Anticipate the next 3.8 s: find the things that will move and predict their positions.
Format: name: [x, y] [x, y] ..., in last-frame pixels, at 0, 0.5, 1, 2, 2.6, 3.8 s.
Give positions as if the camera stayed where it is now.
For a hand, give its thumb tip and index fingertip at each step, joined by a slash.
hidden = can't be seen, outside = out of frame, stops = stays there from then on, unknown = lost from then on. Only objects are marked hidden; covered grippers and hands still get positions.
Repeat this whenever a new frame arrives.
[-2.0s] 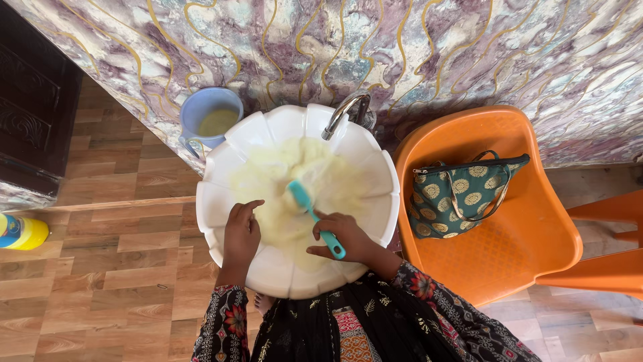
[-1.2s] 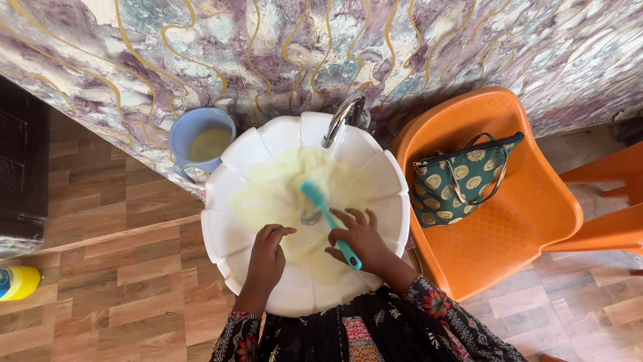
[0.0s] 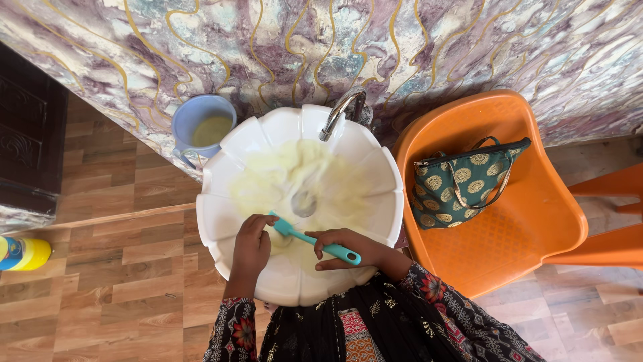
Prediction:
teal scrub brush: [313, 241] [312, 230] [320, 216] [315, 224] [311, 220] [319, 213]
right hand: [321, 271]/[324, 259] [315, 260]/[322, 247] [317, 245]/[329, 239] [317, 259]/[323, 245] [316, 255]/[320, 244] [319, 250]/[328, 237]

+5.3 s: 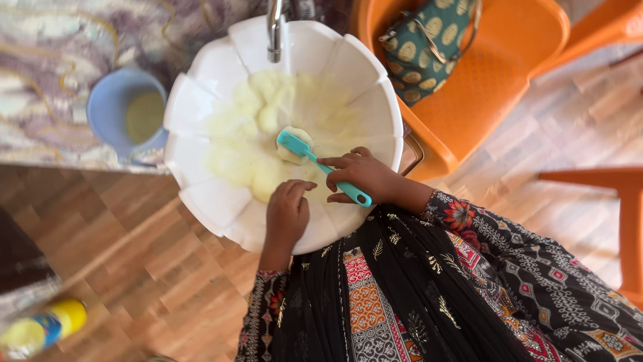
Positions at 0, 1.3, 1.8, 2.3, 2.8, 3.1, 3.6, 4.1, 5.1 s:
teal scrub brush: [323, 167] [274, 187] [295, 178] [305, 171] [269, 182] [274, 173] [289, 159] [313, 145] [295, 155]
left hand: [301, 198]/[311, 187] [250, 194]/[256, 182] [259, 204]/[267, 202] [237, 183]/[245, 186] [231, 153]/[244, 150] [252, 161]/[259, 136] [258, 155]/[259, 132] [258, 139]/[254, 120] [252, 150]/[252, 154]
right hand: [334, 203]/[338, 190] [268, 205]/[278, 199] [280, 192]/[291, 189] [278, 194]/[293, 187] [257, 208]/[273, 201] [263, 192]/[275, 189] [278, 185]/[284, 177] [284, 172]/[296, 167] [275, 186]/[286, 177]

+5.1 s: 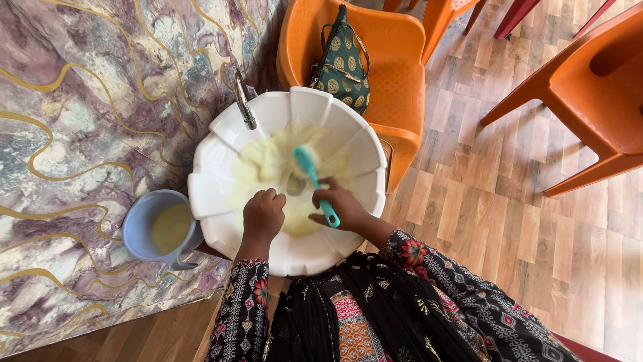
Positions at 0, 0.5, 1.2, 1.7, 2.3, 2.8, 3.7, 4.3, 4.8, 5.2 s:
teal scrub brush: [316, 186] [320, 196] [323, 184] [313, 200] [306, 198] [305, 193] [292, 212] [266, 226] [267, 227] [294, 225]
left hand: [275, 205]/[277, 207] [276, 203]/[278, 204] [277, 200]/[281, 199] [277, 201]/[280, 201] [283, 201]/[284, 202] [287, 219]/[293, 204] [302, 231]/[294, 225] [275, 236]/[271, 232] [283, 233]/[276, 234] [301, 230]/[299, 231]
right hand: [312, 220]/[317, 208] [314, 228]/[322, 217] [317, 218]/[323, 209] [313, 230]/[321, 217] [309, 227]/[313, 215] [311, 210]/[308, 208] [319, 192]/[322, 190] [331, 186]/[336, 184] [332, 185]/[337, 182] [327, 189]/[333, 188]

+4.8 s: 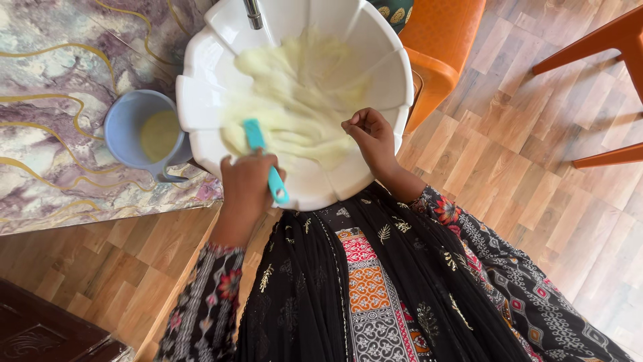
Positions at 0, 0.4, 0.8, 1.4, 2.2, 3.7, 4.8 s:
teal scrub brush: [265, 162] [296, 164] [314, 154] [302, 157] [277, 92] [271, 103] [295, 87]
left hand: [282, 172]/[274, 171] [303, 171]/[300, 171] [319, 160]/[312, 167] [305, 173]/[302, 171] [287, 113]/[290, 106] [289, 116]/[281, 112] [315, 104]/[305, 102]
right hand: [348, 125]/[354, 123] [341, 130]/[348, 129] [332, 141]/[337, 136] [335, 142]/[338, 136] [336, 140]/[339, 134] [343, 140]/[341, 134] [339, 153]/[332, 145]

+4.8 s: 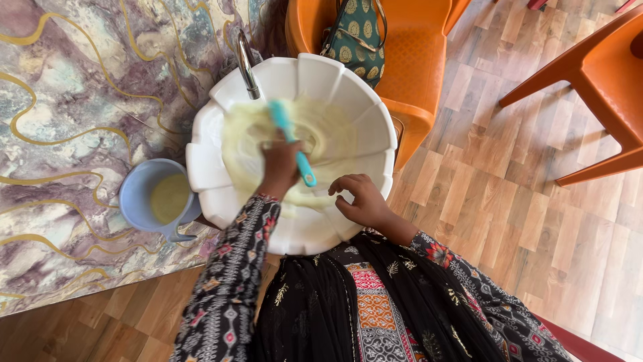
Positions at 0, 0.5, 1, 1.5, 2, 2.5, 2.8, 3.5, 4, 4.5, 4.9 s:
teal scrub brush: [292, 144] [275, 150] [288, 187] [318, 177] [318, 175] [323, 174] [271, 169] [296, 188] [284, 201] [295, 216] [314, 202]
left hand: [312, 157]/[302, 156] [291, 163]/[286, 156] [307, 198]/[298, 195] [287, 208]/[267, 181] [275, 210]/[258, 187] [272, 209]/[255, 187] [275, 215]/[256, 193] [271, 220]/[253, 194] [267, 223]/[249, 196] [266, 217]/[245, 192] [268, 214]/[249, 190]
right hand: [342, 199]/[335, 193] [345, 197]/[340, 196] [320, 244]/[317, 209] [324, 203]/[326, 196] [328, 183]/[328, 175] [332, 209]/[331, 200] [282, 212]/[282, 196] [313, 229]/[318, 216] [312, 238]/[314, 222] [315, 247]/[320, 231] [319, 242]/[334, 230]

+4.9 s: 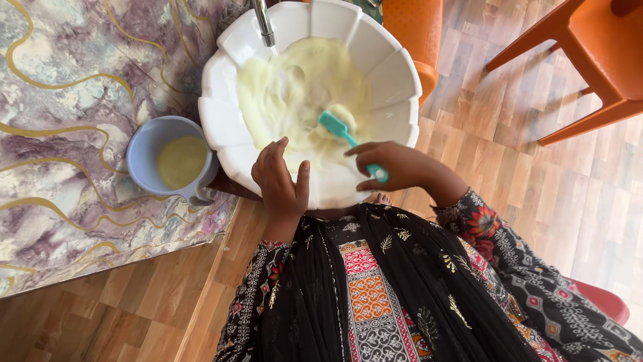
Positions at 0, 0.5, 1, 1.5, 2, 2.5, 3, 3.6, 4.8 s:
teal scrub brush: [354, 146] [343, 155] [353, 129] [355, 114] [341, 143] [347, 136] [385, 132] [391, 123] [367, 133]
left hand: [308, 161]/[284, 138] [309, 166]/[287, 141] [305, 163]/[278, 143] [301, 160]/[279, 143] [311, 162]/[290, 145] [306, 154]/[291, 143] [300, 154]/[291, 145] [302, 159]/[295, 151] [297, 159]/[272, 137]
right hand: [362, 187]/[376, 173] [347, 205]/[358, 185] [356, 183]/[363, 162] [345, 170]/[359, 152] [330, 187]/[349, 173] [354, 176]/[368, 165] [398, 156]/[417, 143] [389, 148]/[409, 142] [391, 148]/[393, 142]

